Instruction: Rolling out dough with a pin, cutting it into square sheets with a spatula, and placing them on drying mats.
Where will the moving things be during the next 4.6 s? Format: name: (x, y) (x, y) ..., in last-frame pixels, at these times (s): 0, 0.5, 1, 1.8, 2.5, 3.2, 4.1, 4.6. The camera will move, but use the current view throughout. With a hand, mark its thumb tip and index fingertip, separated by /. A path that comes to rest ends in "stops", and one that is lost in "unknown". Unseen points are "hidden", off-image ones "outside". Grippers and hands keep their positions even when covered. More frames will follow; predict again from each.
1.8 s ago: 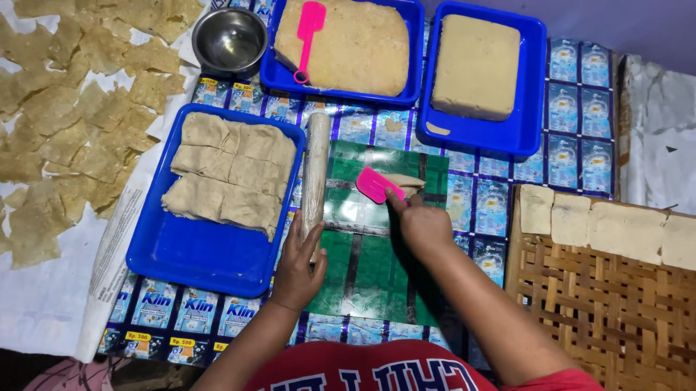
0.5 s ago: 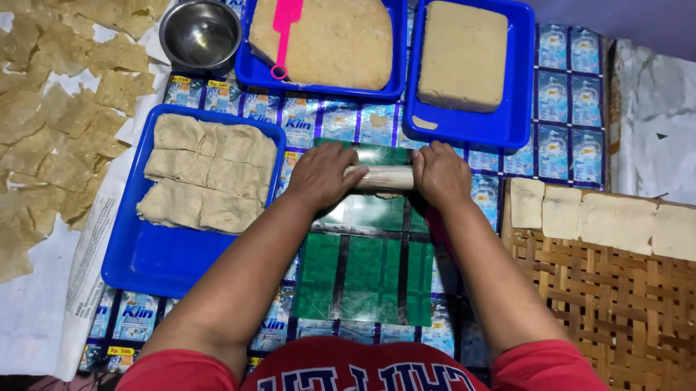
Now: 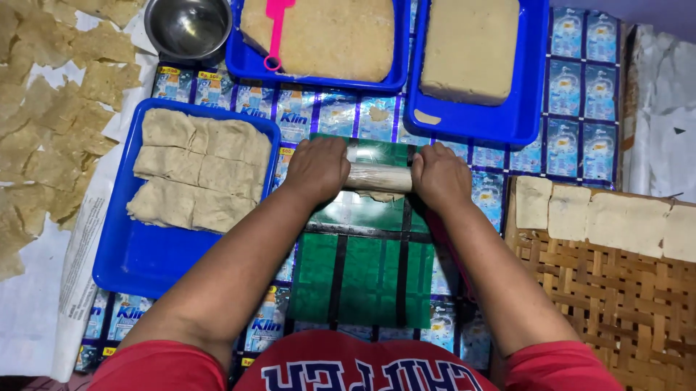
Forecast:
wooden rolling pin: (380, 178) (385, 191) (384, 211) (410, 221) (365, 177) (368, 190) (358, 237) (370, 270)
irregular piece of dough: (382, 193) (384, 191) (392, 200) (383, 197) (366, 176) (366, 179) (365, 198) (369, 205)
left hand: (345, 159)/(339, 155) (349, 158)/(354, 121) (369, 172)/(367, 134) (417, 151)/(412, 121) (329, 148)/(331, 114) (329, 148)/(323, 114) (324, 226)/(321, 196) (302, 274)/(317, 254)
right hand: (416, 159)/(426, 163) (423, 151)/(432, 117) (412, 239)/(412, 203) (424, 264)/(439, 237) (401, 159)/(403, 126) (399, 148)/(406, 117) (390, 232)/(401, 196) (442, 274)/(441, 267)

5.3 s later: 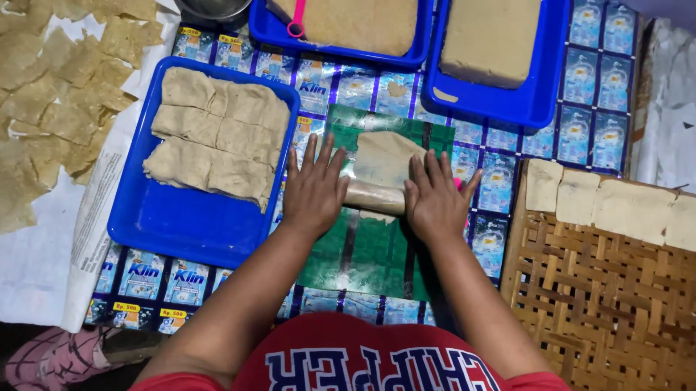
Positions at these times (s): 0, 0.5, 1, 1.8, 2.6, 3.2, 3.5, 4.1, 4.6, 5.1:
wooden rolling pin: (375, 197) (384, 180) (377, 197) (379, 198) (436, 241) (378, 229) (372, 248) (336, 143) (313, 156) (313, 156)
pink plastic spatula: (463, 209) (463, 209) (463, 209) (463, 209) (463, 209) (463, 209) (463, 209) (457, 220) (419, 240) (418, 222)
left hand: (348, 177)/(342, 149) (352, 145)/(347, 116) (348, 184)/(345, 154) (371, 158)/(365, 128) (468, 174)/(477, 143) (374, 194)/(379, 164) (377, 225)/(390, 220) (341, 196)/(318, 153) (326, 216)/(318, 183) (320, 215)/(319, 188)
right hand: (407, 180)/(416, 158) (415, 150)/(430, 122) (409, 192)/(427, 161) (402, 232)/(413, 192) (434, 285)/(455, 263) (375, 288)/(369, 251) (425, 243)/(429, 222) (455, 223)/(462, 225) (415, 242)/(427, 237) (415, 227)/(429, 219)

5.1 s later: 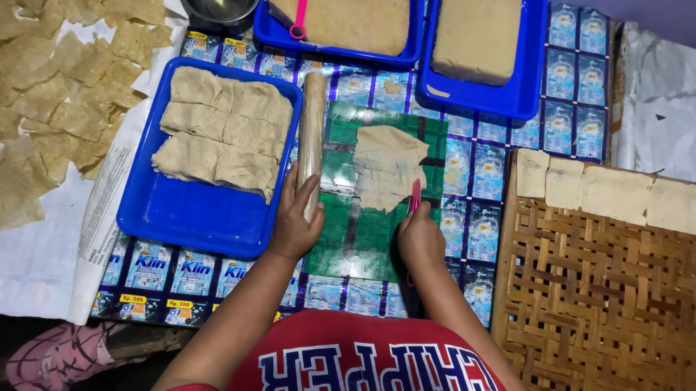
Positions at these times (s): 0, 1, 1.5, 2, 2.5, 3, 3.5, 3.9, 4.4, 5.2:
pink plastic spatula: (413, 212) (469, 201) (438, 195) (400, 195) (382, 247) (360, 230) (363, 203) (389, 178) (469, 176) (435, 161)
right hand: (411, 216)/(424, 208) (467, 209)/(465, 205) (435, 198)/(437, 199) (392, 200)/(397, 199) (377, 257)/(389, 249) (358, 235)/(372, 226) (360, 206)/(373, 199) (380, 181)/(394, 177) (463, 180)/(465, 178) (429, 162)/(434, 165)

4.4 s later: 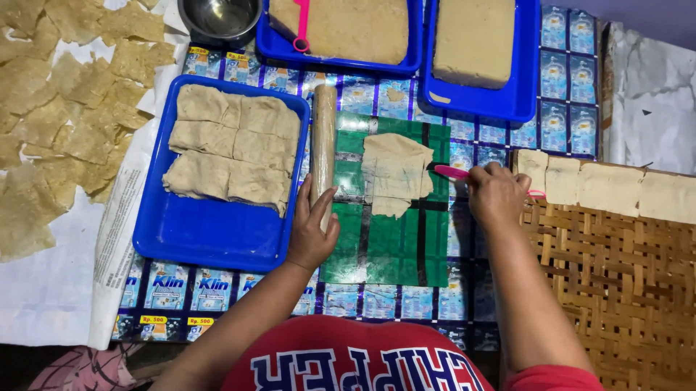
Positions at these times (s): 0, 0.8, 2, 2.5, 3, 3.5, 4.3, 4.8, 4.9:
pink plastic spatula: (476, 179) (444, 166) (463, 177) (446, 178) (441, 224) (415, 192) (430, 215) (442, 210) (428, 210)
left hand: (334, 213)/(337, 187) (331, 213)/(336, 189) (331, 216)/(334, 192) (330, 216)/(333, 191) (330, 217)/(333, 192) (329, 216)/(335, 194) (372, 211)/(367, 186) (400, 182)/(405, 179) (403, 181)/(406, 181)
right hand: (471, 183)/(473, 181) (439, 168)/(443, 170) (454, 179)/(446, 174) (444, 175)/(448, 178) (440, 218)/(443, 226) (415, 190)/(413, 188) (426, 221)/(428, 224) (435, 213)/(436, 217) (420, 214)/(422, 214)

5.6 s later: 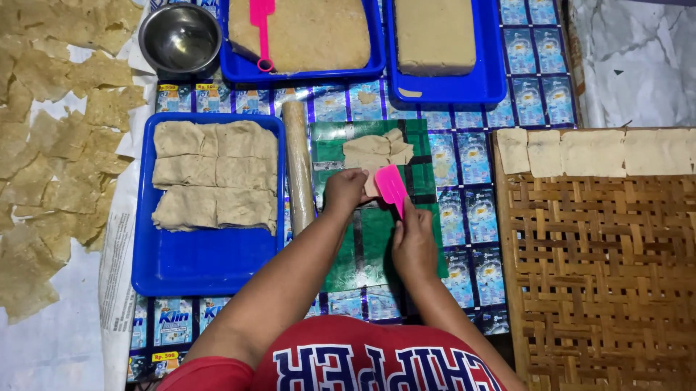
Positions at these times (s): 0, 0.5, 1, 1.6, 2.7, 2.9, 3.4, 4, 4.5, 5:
pink plastic spatula: (400, 204) (436, 190) (436, 190) (436, 190) (436, 190) (417, 192) (371, 237) (376, 182) (377, 212) (431, 180)
rectangular dough sheet: (372, 182) (413, 193) (489, 208) (525, 194) (516, 194) stops
left hand: (365, 172)/(362, 172) (412, 184)/(419, 180) (477, 187)/(490, 181) (530, 174)/(542, 154) (470, 200)/(484, 185) (360, 207)/(363, 189) (322, 240)/(318, 216) (316, 242)/(312, 215) (322, 244)/(322, 216) (400, 199)/(384, 163)
right hand: (400, 226)/(405, 199) (450, 195)/(426, 196) (537, 223)/(517, 217) (560, 211)/(546, 202) (468, 233)/(465, 221) (414, 225)/(419, 203) (380, 255)/(368, 238) (382, 191)/(375, 179) (384, 238)/(372, 212) (434, 202)/(432, 184)

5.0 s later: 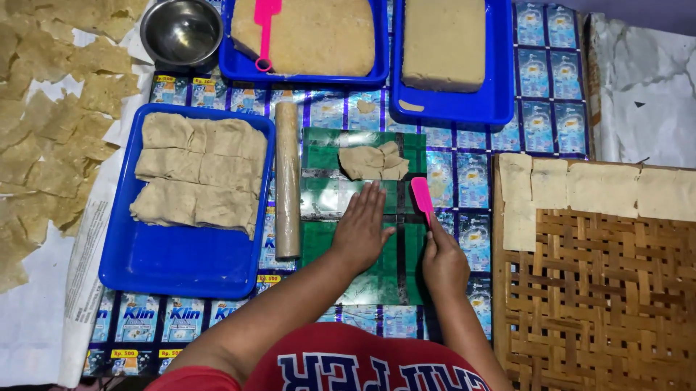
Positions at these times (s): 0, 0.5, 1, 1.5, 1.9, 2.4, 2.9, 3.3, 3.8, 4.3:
wooden rolling pin: (287, 180) (287, 180) (287, 180) (287, 180) (287, 180) (314, 175) (356, 211) (355, 193) (355, 209) (355, 194)
pink plastic spatula: (428, 214) (425, 206) (398, 175) (384, 169) (346, 184) (449, 196) (448, 204) stops
irregular piece of dough: (373, 163) (373, 163) (368, 164) (358, 163) (370, 165) (371, 154) stops
left hand: (395, 229)/(383, 190) (402, 241)/(394, 205) (385, 234)/(377, 199) (303, 210)/(285, 176) (302, 214)/(298, 179) (308, 218)/(286, 177) (355, 215)/(345, 194) (348, 177)/(338, 179) (346, 186)/(338, 192) (345, 170)/(337, 177)
right hand: (431, 236)/(430, 217) (432, 217)/(427, 207) (402, 192)/(400, 173) (387, 190)/(380, 170) (350, 206)/(346, 182) (449, 218)/(451, 195) (391, 184)/(399, 190) (394, 175)/(398, 178) (396, 196)/(400, 197) (395, 180)/(399, 183)

